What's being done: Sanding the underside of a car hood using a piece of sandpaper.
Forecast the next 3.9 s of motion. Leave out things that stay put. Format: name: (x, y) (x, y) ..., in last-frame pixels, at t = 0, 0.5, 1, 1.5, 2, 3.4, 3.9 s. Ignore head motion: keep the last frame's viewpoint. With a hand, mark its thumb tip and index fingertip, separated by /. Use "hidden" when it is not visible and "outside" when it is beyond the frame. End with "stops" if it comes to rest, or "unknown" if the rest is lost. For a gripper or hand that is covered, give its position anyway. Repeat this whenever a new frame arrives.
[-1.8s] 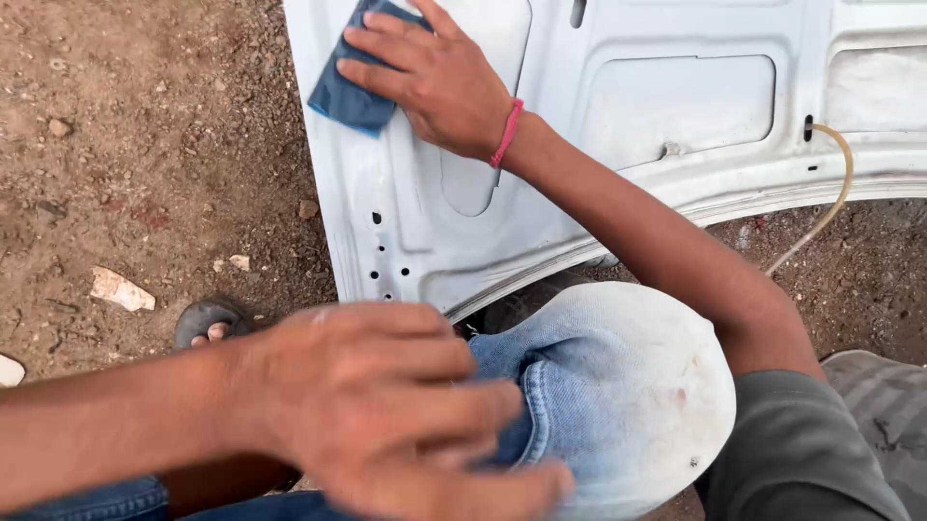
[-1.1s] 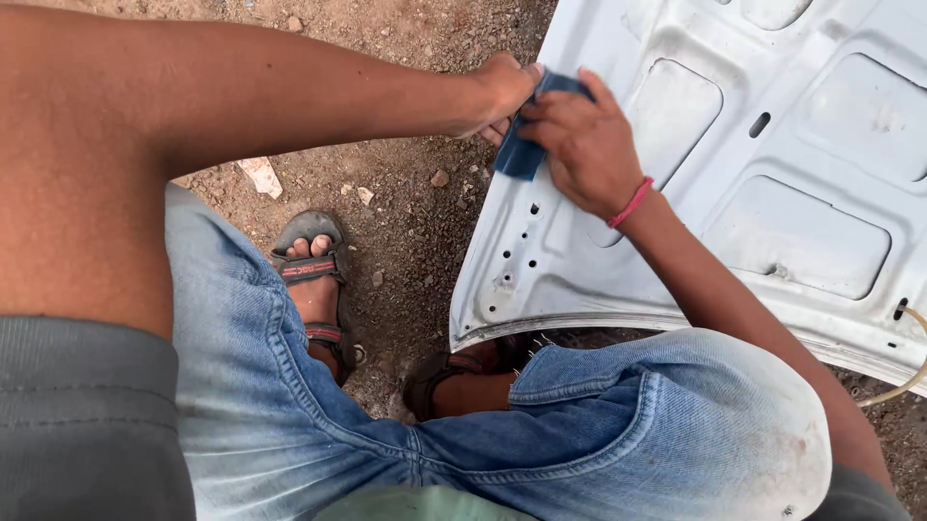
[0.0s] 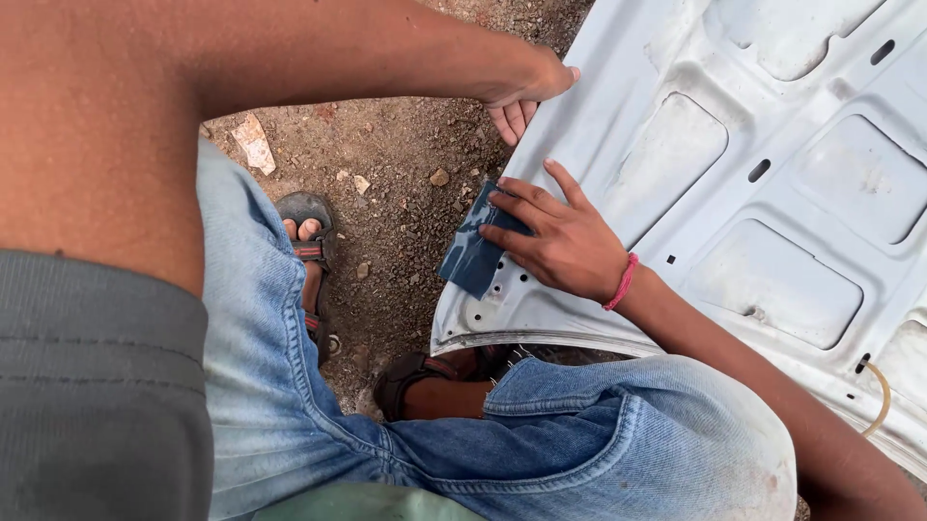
blue sandpaper piece: (479, 243) (511, 217) (582, 131) (589, 198) (601, 166) (594, 167) (547, 185)
left hand: (578, 66)/(543, 107) (568, 73)/(552, 91) (574, 79)/(563, 105) (561, 92)/(563, 105) (558, 88)/(562, 99) (565, 77)/(560, 94) (586, 46)/(566, 99)
right hand: (512, 252)/(491, 226) (561, 216)/(530, 205) (589, 163)/(567, 143) (610, 214)/(573, 195) (623, 188)/(596, 161) (630, 175)/(593, 151) (578, 197)/(541, 182)

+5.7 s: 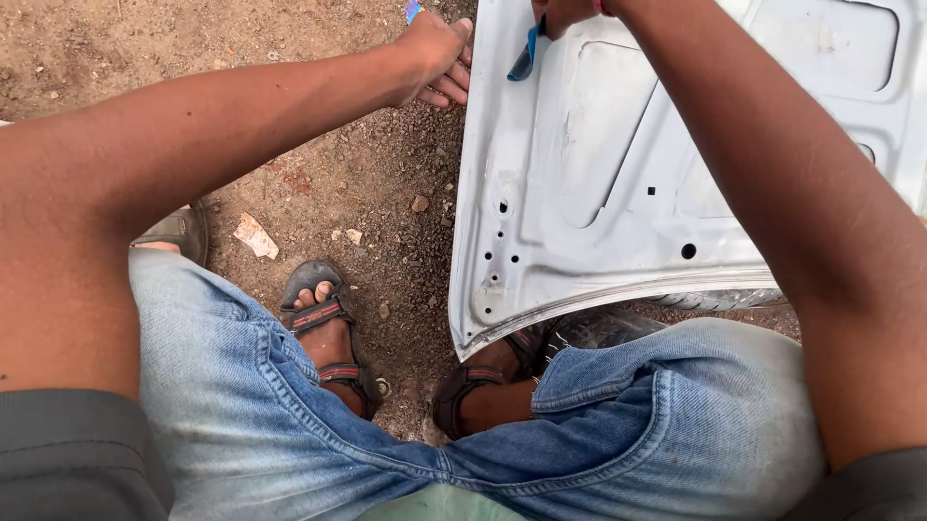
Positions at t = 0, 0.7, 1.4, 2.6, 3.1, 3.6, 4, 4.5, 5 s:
blue sandpaper piece: (526, 55) (511, 49) (513, 44) (506, 21) (504, 17) (502, 15) (502, 19) (500, 15) (510, 27)
left hand: (467, 21)/(468, 63) (471, 33)/(466, 67) (473, 30)/(467, 65) (473, 48)/(468, 67) stops
right hand: (542, 37)/(539, 26) (537, 69)/(545, 34) (544, 63)/(557, 30) (538, 53)/(549, 22) (538, 54)/(547, 23) (535, 54)/(540, 18) (536, 54)/(546, 25) (533, 49)/(541, 20) (542, 44)/(550, 19)

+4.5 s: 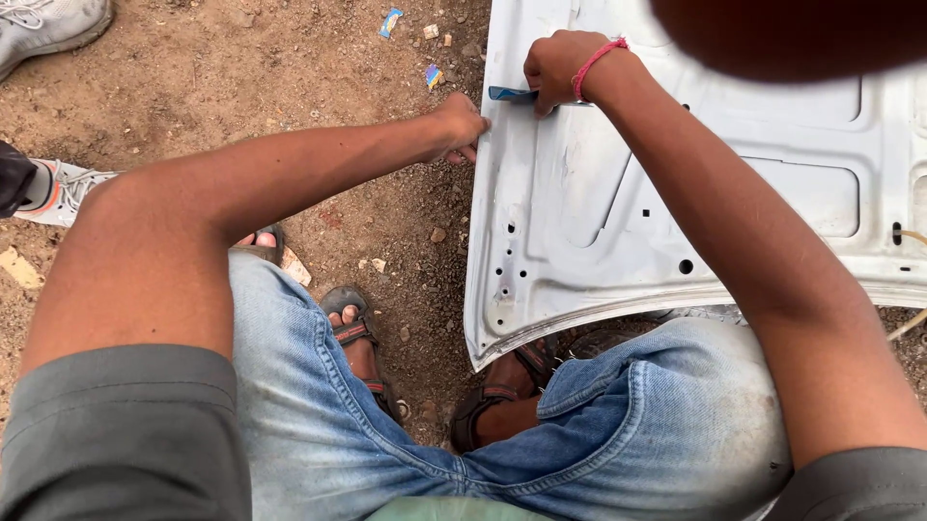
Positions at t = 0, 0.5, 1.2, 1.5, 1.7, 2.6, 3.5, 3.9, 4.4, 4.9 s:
blue sandpaper piece: (514, 95) (523, 104) (521, 97) (532, 98) (540, 88) (542, 91) (586, 118) (538, 89) (547, 73) (544, 78)
left hand: (491, 120)/(486, 133) (491, 125)/(486, 138) (488, 126)/(485, 132) (489, 132)/(487, 134) (488, 133)/(488, 134) (489, 135)/(487, 143) (488, 131)/(488, 137) (484, 138)/(486, 144) (484, 130)/(482, 137) (485, 131)/(486, 137)
right hand: (543, 119)/(548, 97) (550, 115)/(556, 96) (553, 117)/(549, 93) (556, 116)/(552, 88) (563, 114)/(557, 81) (564, 110)/(555, 92) (572, 109)/(567, 93) (572, 100)/(559, 87) stops

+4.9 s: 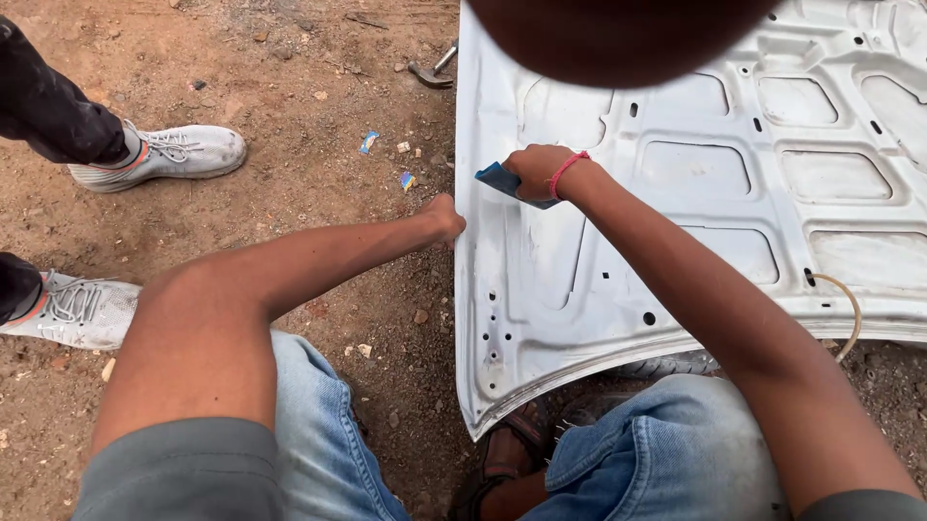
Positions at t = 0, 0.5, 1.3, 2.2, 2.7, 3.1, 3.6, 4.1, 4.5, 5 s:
blue sandpaper piece: (503, 179) (502, 178) (501, 177) (492, 174) (490, 176) (489, 168) (493, 191) (494, 173) (494, 159) (498, 161)
left hand: (455, 224)/(456, 230) (458, 223)/(456, 228) (454, 227)/(452, 231) (452, 218)/(450, 224) (452, 218)/(454, 222) (460, 204)/(442, 177) (471, 198)/(454, 154) (447, 215)/(437, 180) (473, 167)/(458, 124) (478, 174)/(460, 130)
right hand: (526, 191)/(516, 180) (526, 193)/(519, 182) (522, 189)/(514, 184) (517, 183)/(509, 179) (518, 183)/(507, 177) (520, 168)/(506, 168) (524, 188)/(506, 188) (491, 230)/(482, 229) (525, 161)/(508, 160) (526, 159)/(510, 158)

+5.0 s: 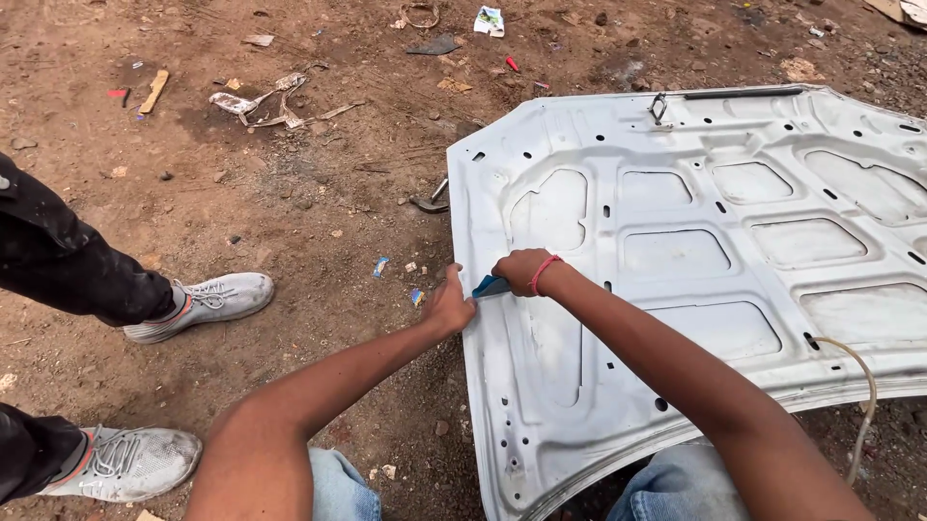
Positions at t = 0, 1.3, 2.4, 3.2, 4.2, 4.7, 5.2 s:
blue sandpaper piece: (491, 287) (509, 276) (502, 335) (478, 288) (490, 409) (514, 381) (509, 377)
left hand: (473, 302)/(453, 264) (464, 313)/(469, 330) (468, 325)/(466, 340) (451, 291)/(471, 323) (460, 281)/(462, 308) (463, 318)/(466, 337) (459, 322)/(453, 331)
right hand: (516, 283)/(502, 282) (533, 298)/(505, 282) (531, 329)/(494, 326) (502, 303)/(474, 305) (510, 397)/(482, 403) (536, 379)/(498, 375) (540, 384)/(500, 375)

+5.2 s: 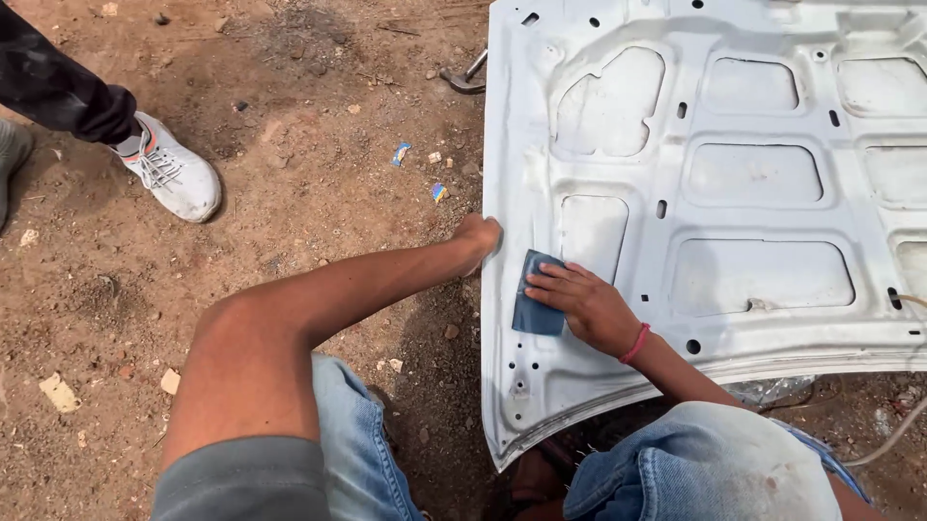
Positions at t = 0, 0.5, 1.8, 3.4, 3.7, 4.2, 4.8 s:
blue sandpaper piece: (539, 295) (569, 338) (574, 324) hidden (899, 367) (537, 245) (505, 286)
left hand: (491, 220)/(484, 228) (502, 235)/(489, 238) (494, 225)/(488, 233) (498, 238)/(499, 256) (497, 221)/(501, 239) (494, 213)/(498, 229) (497, 204)/(494, 223)
right hand: (572, 308)/(529, 292) (593, 343)/(556, 310) (600, 343)/(561, 306) outside/(910, 489) (900, 437)/(871, 391) (565, 272)/(529, 263) (525, 301)/(503, 302)

